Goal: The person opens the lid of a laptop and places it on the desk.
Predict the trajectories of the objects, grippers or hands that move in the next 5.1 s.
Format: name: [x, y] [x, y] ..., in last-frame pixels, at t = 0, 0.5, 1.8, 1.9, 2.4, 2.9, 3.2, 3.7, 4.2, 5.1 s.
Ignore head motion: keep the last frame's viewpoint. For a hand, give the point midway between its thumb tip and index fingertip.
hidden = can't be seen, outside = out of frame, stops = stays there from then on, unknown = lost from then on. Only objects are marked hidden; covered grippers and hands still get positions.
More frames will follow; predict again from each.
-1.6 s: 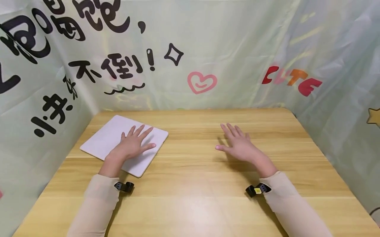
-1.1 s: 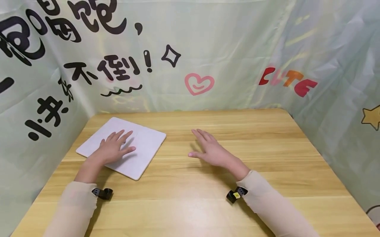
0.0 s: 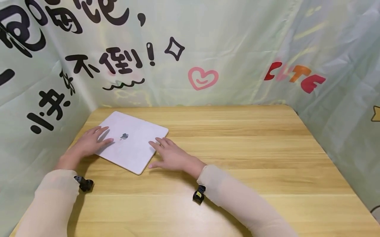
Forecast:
silver laptop: [125, 140] [125, 140] [154, 144] [156, 145] [164, 145] [170, 146] [173, 147] [180, 148] [191, 150] [200, 154]
left hand: [112, 133] [109, 135] [133, 146] unknown
right hand: [151, 154] [145, 160] [164, 166] [165, 168] unknown

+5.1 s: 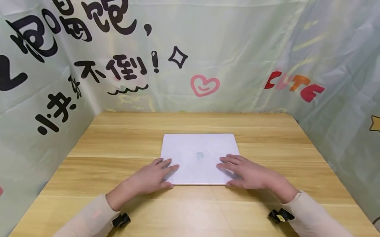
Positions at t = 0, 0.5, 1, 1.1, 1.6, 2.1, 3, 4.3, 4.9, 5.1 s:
silver laptop: [200, 158] [200, 158] [201, 159] [202, 158] [201, 159] [201, 159] [201, 158] [202, 158] [201, 151] [201, 149]
left hand: [178, 176] [169, 165] [166, 171] stops
right hand: [225, 175] [204, 173] [201, 179] [201, 180] [202, 180] [201, 180] [206, 177] [206, 148] [207, 122] [207, 118]

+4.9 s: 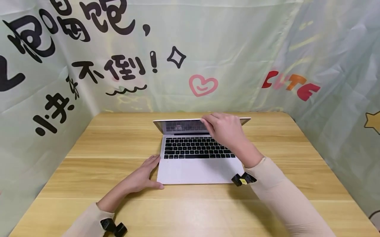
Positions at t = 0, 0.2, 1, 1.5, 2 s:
silver laptop: [201, 150] [201, 148] [201, 143] [200, 139] [200, 137]
right hand: [206, 121] [206, 117] [203, 102] [203, 94] [201, 87]

